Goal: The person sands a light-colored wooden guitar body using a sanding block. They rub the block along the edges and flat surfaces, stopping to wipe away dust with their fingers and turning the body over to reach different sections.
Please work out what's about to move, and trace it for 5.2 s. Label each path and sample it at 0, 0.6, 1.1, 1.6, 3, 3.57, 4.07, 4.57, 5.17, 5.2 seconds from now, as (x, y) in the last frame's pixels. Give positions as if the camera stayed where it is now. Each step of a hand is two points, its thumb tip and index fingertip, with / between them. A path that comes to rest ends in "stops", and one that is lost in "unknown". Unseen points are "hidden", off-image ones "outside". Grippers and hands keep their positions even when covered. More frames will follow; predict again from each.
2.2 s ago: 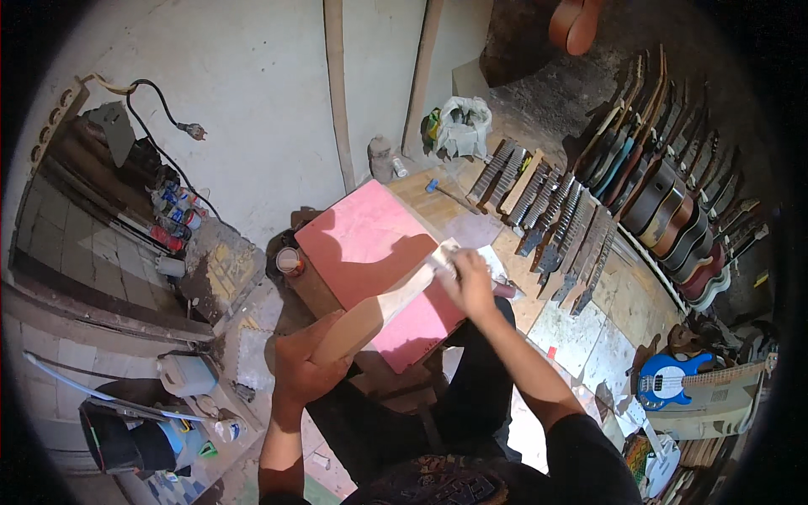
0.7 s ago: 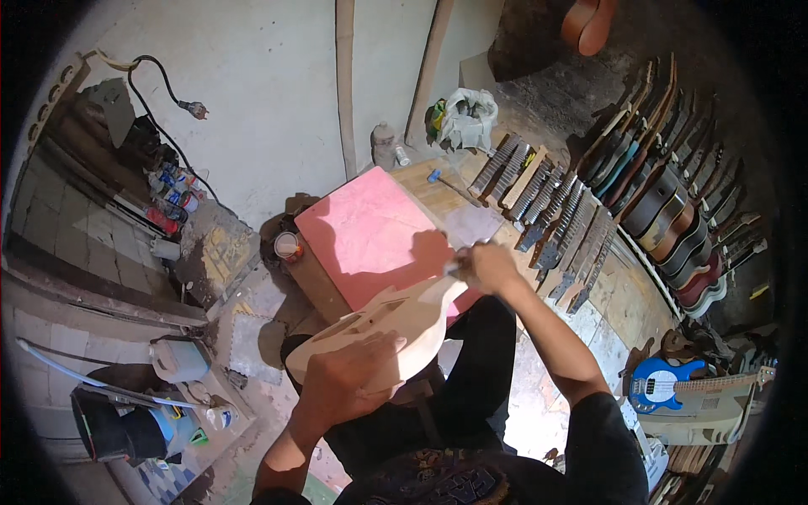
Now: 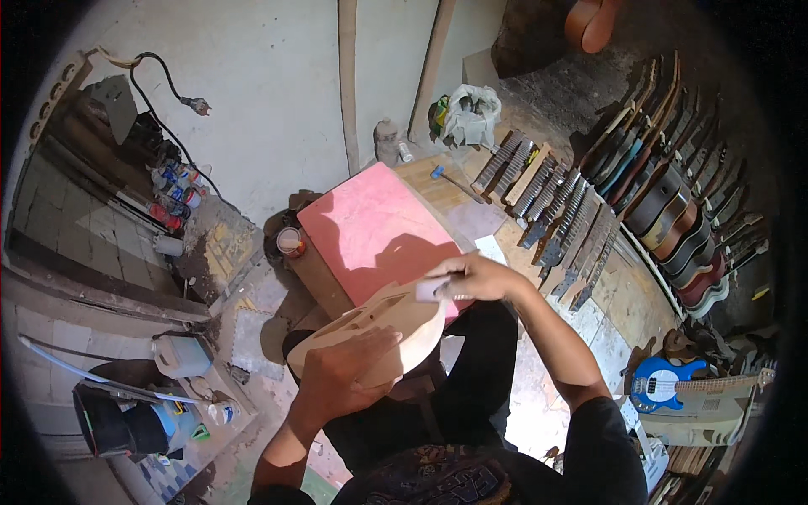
light wooden guitar body: (379, 324) (377, 321) (376, 324) (377, 321) (381, 296) stops
folded sandpaper: (431, 289) (426, 292) (421, 324) (432, 310) (436, 270) (434, 265) (446, 245) (455, 244) (430, 267) (435, 263)
white ribbed sanding block: hidden (436, 295) (433, 317) hidden (441, 271) (439, 267) (449, 256) (459, 245) (438, 268) (443, 265)
left hand: (391, 376)/(397, 337) (385, 368)/(383, 325) (391, 378)/(397, 339) (389, 372)/(390, 330) (357, 344)/(344, 300) (359, 342)/(345, 297) (360, 338)/(344, 296) (356, 340)/(340, 299) (356, 336)/(341, 293) (356, 335)/(341, 292)
right hand: (440, 295)/(428, 280) (432, 306)/(425, 278) (433, 334)/(420, 304) (442, 326)/(433, 293) (434, 282)/(444, 259) (441, 267)/(451, 247) (439, 264)/(449, 242) (444, 260)/(454, 239) (432, 278)/(437, 252) (437, 272)/(444, 247)

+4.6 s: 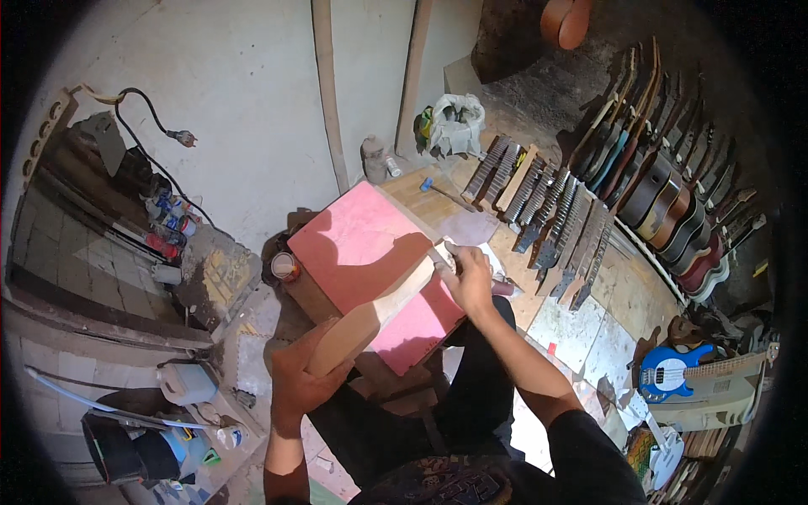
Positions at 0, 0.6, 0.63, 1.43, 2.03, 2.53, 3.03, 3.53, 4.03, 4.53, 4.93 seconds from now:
light wooden guitar body: (374, 313) (372, 315) (374, 315) (357, 315) (358, 315) (357, 316) (364, 318) (375, 318) stops
folded sandpaper: (442, 258) (418, 284) (423, 279) (401, 310) (419, 322) (433, 331) (433, 331) (433, 331) (433, 331) hidden hidden
white ribbed sanding block: (444, 259) (424, 285) (430, 281) (408, 315) (437, 337) stops
left hand: (349, 361)/(330, 323) (348, 358)/(330, 318) (348, 356)/(330, 316) (320, 351)/(302, 315) (324, 353)/(305, 315) (321, 364)/(305, 327) (336, 367)/(317, 328) (354, 368)/(331, 330) stops
right hand: (431, 274)/(440, 253) (421, 294)/(423, 267) (426, 287)/(431, 262) (396, 320)/(399, 275) (395, 319)/(390, 274) (412, 304)/(417, 262) (409, 294)/(419, 252) (408, 323)/(412, 280) (415, 313)/(423, 275) (412, 313)/(413, 282) (418, 310)/(417, 281)

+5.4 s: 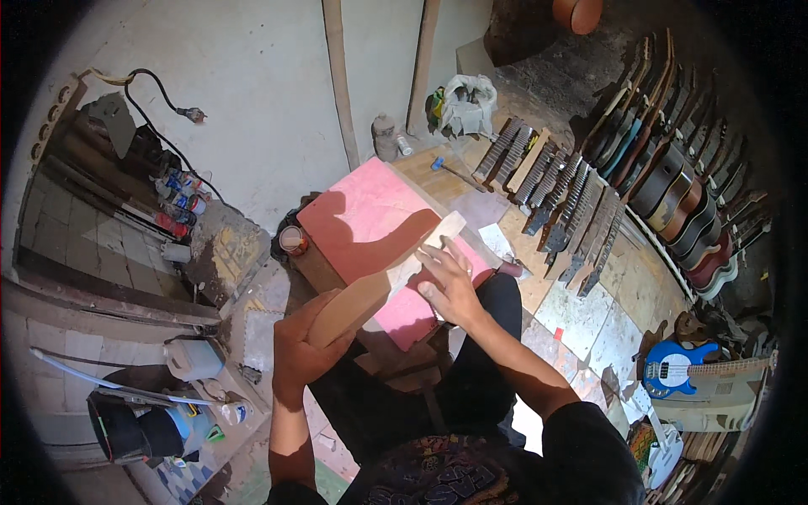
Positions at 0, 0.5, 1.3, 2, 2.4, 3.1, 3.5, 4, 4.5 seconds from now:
folded sandpaper: hidden (429, 289) (454, 287) (430, 265) (425, 270) (428, 267) (430, 260) (427, 267) (432, 270)
right hand: (420, 284)/(426, 250) (418, 295)/(425, 291) (459, 263)/(444, 268) (431, 280)/(425, 258) (434, 282)/(422, 261) (434, 285)/(418, 263) (443, 272)/(426, 253) (438, 281)/(421, 260) (439, 287)/(422, 267)

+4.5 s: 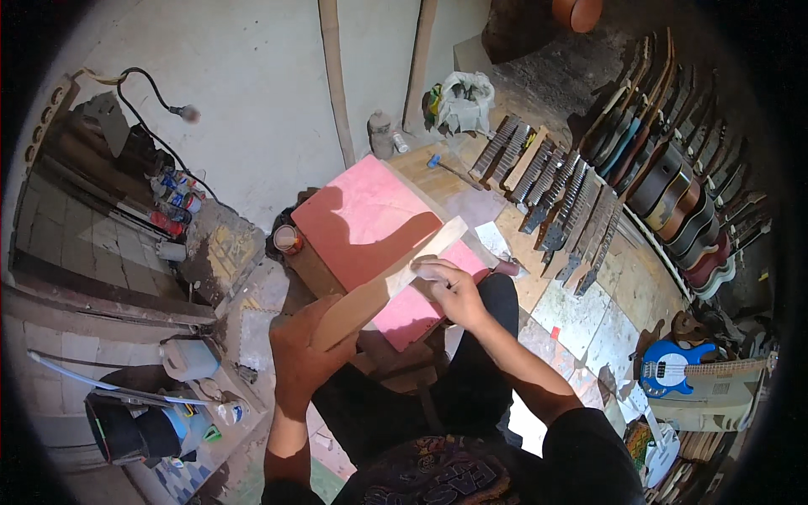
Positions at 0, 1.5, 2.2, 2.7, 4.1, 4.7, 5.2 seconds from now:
folded sandpaper: (428, 270) (428, 254) (428, 269) (428, 256) (429, 253) (424, 253) (430, 251)
left hand: (353, 332)/(337, 299) (348, 336)/(332, 300) (346, 337)/(330, 300) (348, 336)/(332, 300) (356, 335)/(340, 300) (337, 334)/(323, 296) (344, 330)/(328, 295)
right hand: (435, 288)/(418, 267) (447, 270)/(429, 254) (434, 289)/(418, 270) (447, 274)/(426, 255) stops

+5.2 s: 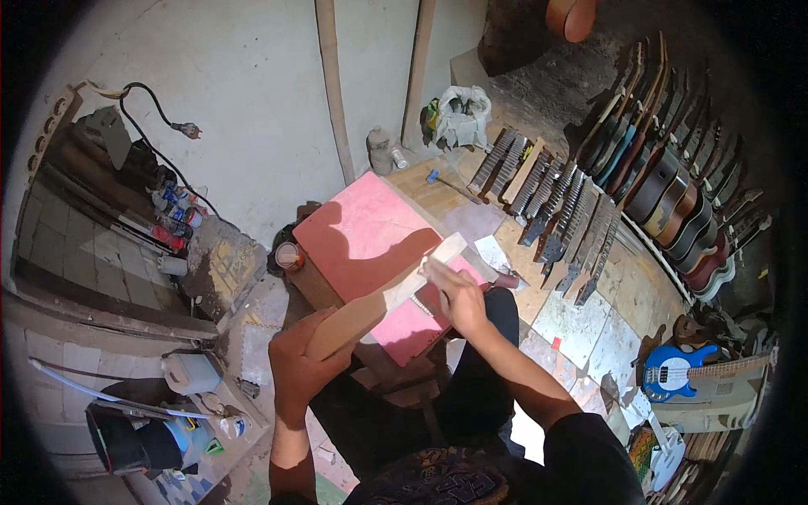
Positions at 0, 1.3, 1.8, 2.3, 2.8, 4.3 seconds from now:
folded sandpaper: (431, 269) (417, 283) (439, 263) (423, 276) (436, 261) (421, 273)
right hand: (442, 294)/(424, 269) (432, 302)/(415, 279) (448, 277)/(445, 255) (435, 299)/(420, 276) (445, 287)/(429, 264) (437, 292)/(420, 271)

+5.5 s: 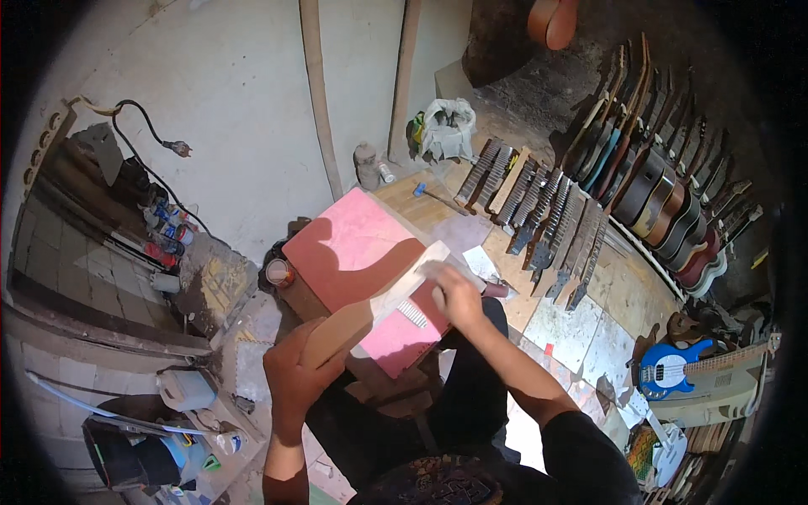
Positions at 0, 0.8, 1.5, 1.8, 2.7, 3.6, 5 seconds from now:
folded sandpaper: (428, 269) (411, 283) (428, 265) (409, 286) (414, 278) (403, 288) (401, 288)
right hand: (433, 298)/(419, 277) (426, 301)/(412, 283) (432, 289)/(418, 269) (425, 301)/(408, 283) (422, 298)/(408, 279) (419, 300)/(401, 282) (411, 307)/(393, 287)

